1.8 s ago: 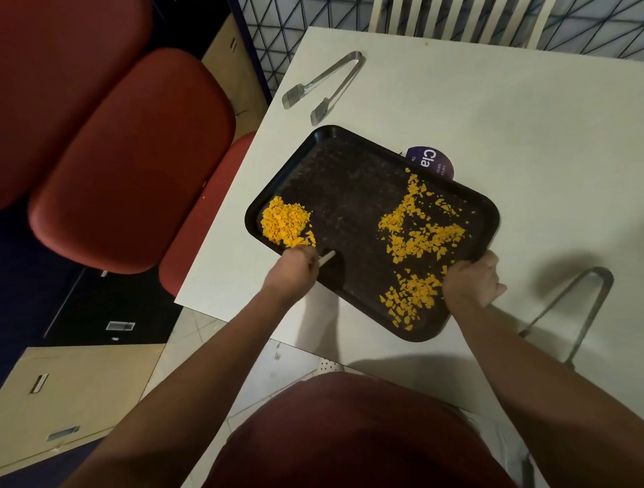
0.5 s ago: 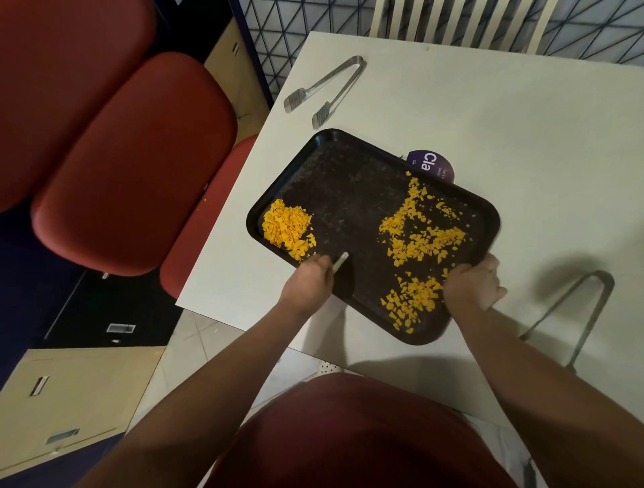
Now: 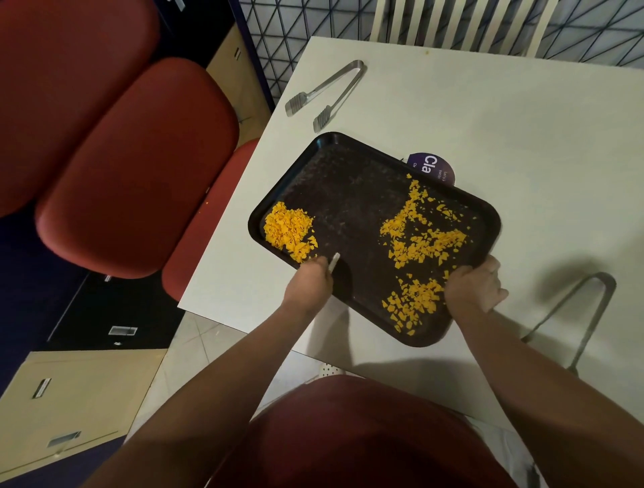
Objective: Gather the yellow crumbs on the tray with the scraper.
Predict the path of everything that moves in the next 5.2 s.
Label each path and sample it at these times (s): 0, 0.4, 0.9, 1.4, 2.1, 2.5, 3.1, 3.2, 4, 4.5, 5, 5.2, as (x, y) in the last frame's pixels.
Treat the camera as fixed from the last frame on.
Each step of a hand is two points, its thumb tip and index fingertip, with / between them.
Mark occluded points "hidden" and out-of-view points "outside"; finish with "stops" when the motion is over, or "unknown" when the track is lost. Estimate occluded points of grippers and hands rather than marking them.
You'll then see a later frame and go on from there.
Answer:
small white scraper: (333, 263) (329, 274) (319, 270) (305, 263) (393, 270) (406, 283) (430, 265) (435, 268) (424, 284) (435, 285) (420, 275) (424, 297)
yellow crumbs: (414, 302) (414, 302) (414, 302) (414, 302) (414, 302) (413, 306) (415, 304) (415, 304) (411, 310) (413, 310) (405, 315) (409, 319)
left hand: (323, 268)/(323, 272) (319, 276)/(319, 278) (306, 270)/(306, 274) (296, 266)/(294, 267) (379, 274)/(380, 268) (391, 283)/(393, 276) (415, 265)/(420, 257) (421, 267)/(426, 260) (406, 285)/(414, 278) (417, 286)/(424, 279) (402, 274)/(407, 265) (404, 295)/(409, 291)
right hand: (473, 271)/(490, 263) (474, 270)/(491, 263) (474, 270)/(491, 264) (474, 270)/(489, 261) (479, 261)/(479, 257) stops

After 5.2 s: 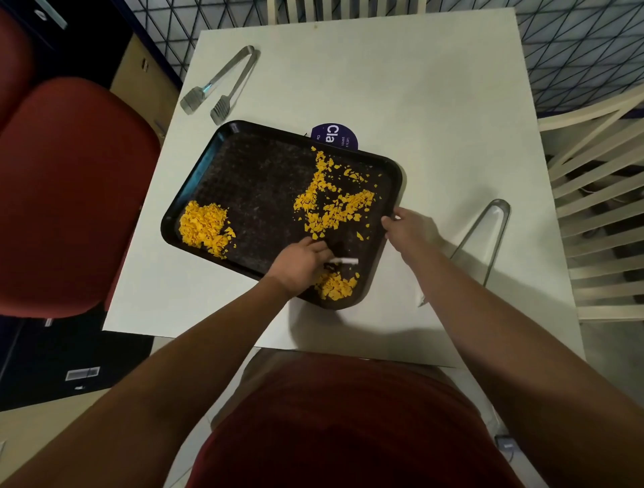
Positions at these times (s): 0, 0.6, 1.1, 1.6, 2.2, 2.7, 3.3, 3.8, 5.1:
small white scraper: (342, 261) (336, 269) (343, 285) (329, 280) (335, 286) (296, 277) (259, 262) (306, 281) (328, 278)
yellow crumbs: (337, 286) (334, 285) (340, 290) (333, 289) (332, 288) (320, 279) (311, 275) (302, 269) (294, 268)
left hand: (322, 263)/(329, 259) (311, 275)/(321, 267) (327, 280)/(325, 283) (314, 272)/(311, 276) (320, 280)/(318, 283) (291, 270)/(289, 272) (258, 258)/(255, 257) (297, 282)/(295, 274) (324, 285)/(321, 280)
right hand: (384, 214)/(392, 208) (386, 215)/(392, 208) (387, 214)/(393, 208) (385, 211)/(391, 207) (388, 215)/(394, 212) (392, 225)/(399, 216) (379, 236)/(387, 228) (378, 242)/(380, 235) (378, 242)/(379, 236)

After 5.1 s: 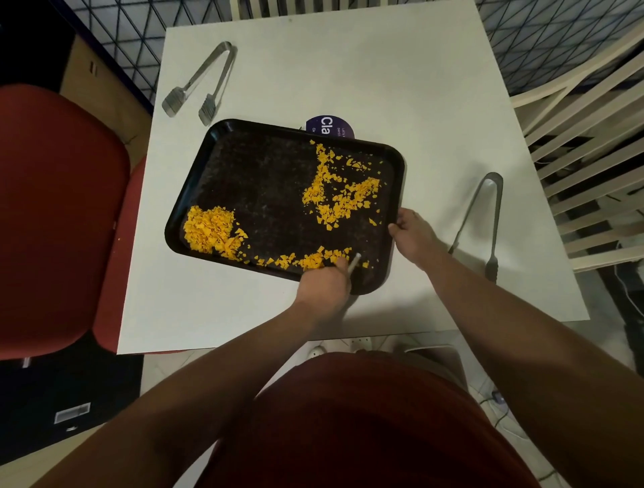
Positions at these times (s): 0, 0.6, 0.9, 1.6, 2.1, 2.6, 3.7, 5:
small white scraper: (353, 264) (370, 272) (357, 264) (368, 260) (355, 249) (372, 268) (370, 267) (348, 255)
left hand: (351, 272)/(345, 267) (364, 276)/(355, 268) (348, 267)/(340, 263) (352, 266)/(351, 259) (341, 263)/(344, 254) (367, 270)/(359, 266) (362, 270)/(355, 268) (345, 267)/(344, 258)

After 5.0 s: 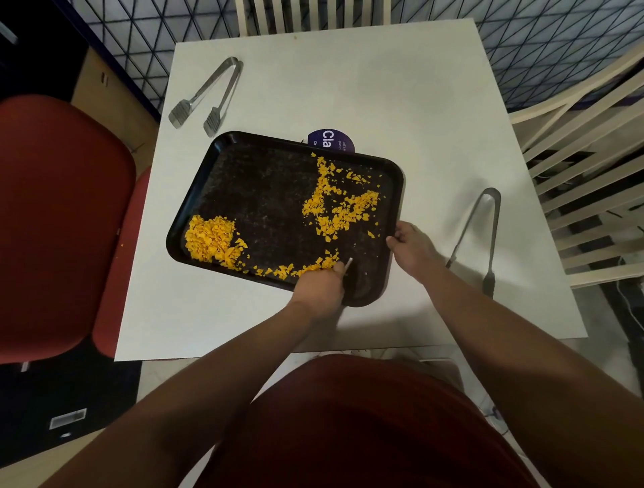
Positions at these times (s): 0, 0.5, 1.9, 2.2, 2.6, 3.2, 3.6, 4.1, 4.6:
small white scraper: (346, 267) (351, 272) (334, 265) (373, 266) (354, 249) (349, 248) (317, 248) (311, 270) (315, 276)
yellow crumbs: (311, 267) (314, 267) (310, 266) (312, 270) (310, 268) (307, 268) (286, 268) (299, 263) (295, 266)
left hand: (343, 279)/(342, 270) (347, 283)/(341, 272) (335, 275)/(329, 266) (366, 272)/(362, 270) (350, 266)/(350, 259) (345, 262)/(344, 256) (320, 262)/(316, 259) (309, 277)/(303, 272) (307, 283)/(303, 277)

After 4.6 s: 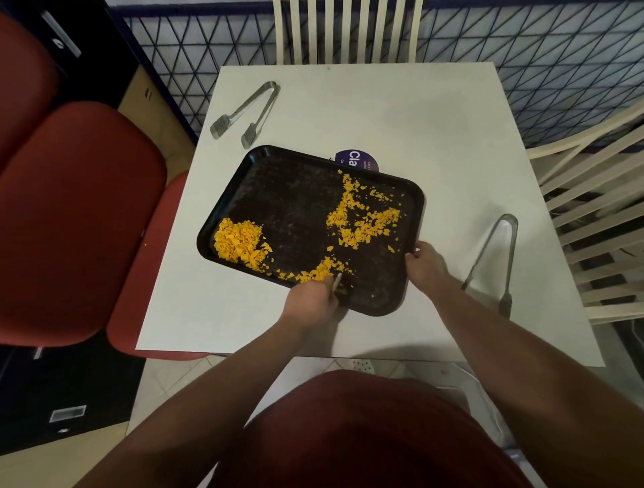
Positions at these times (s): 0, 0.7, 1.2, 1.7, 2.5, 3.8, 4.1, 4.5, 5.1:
small white scraper: (336, 283) (339, 288) (359, 298) (360, 306) (315, 286) (309, 255) (309, 241) (320, 234) (324, 236)
left hand: (328, 289)/(324, 283) (339, 289)/(331, 292) (349, 300)/(344, 299) (351, 307)/(346, 308) (317, 287)/(309, 290) (295, 255)/(294, 260) (294, 242)/(293, 245) (303, 228)/(309, 225) (312, 226)/(320, 228)
right hand: (408, 254)/(409, 248) (404, 273)/(404, 260) (404, 281)/(401, 267) (405, 281)/(401, 267) (404, 282)/(404, 270) (401, 279)/(405, 268) (400, 274)/(406, 267) (405, 270)/(410, 264) (388, 296)/(409, 290)

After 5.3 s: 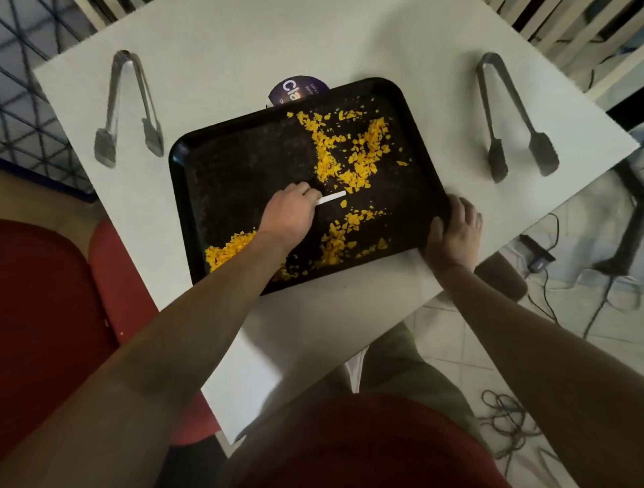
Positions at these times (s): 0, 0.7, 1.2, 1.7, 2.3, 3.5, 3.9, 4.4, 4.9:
small white scraper: (331, 197) (367, 194) (362, 223) (377, 224) (388, 225) (396, 219) (335, 234) (328, 244) (394, 232)
yellow crumbs: (339, 238) (340, 241) (340, 247) (344, 249) (338, 251) (320, 257) (320, 252) (319, 255) (325, 260)
left hand: (313, 197)/(319, 191) (349, 192)/(357, 183) (333, 220)/(344, 217) (350, 217)/(360, 216) (366, 216)/(379, 215) (361, 212)/(382, 207) (316, 217)/(328, 215) (311, 231)/(318, 230) (368, 223)/(379, 221)

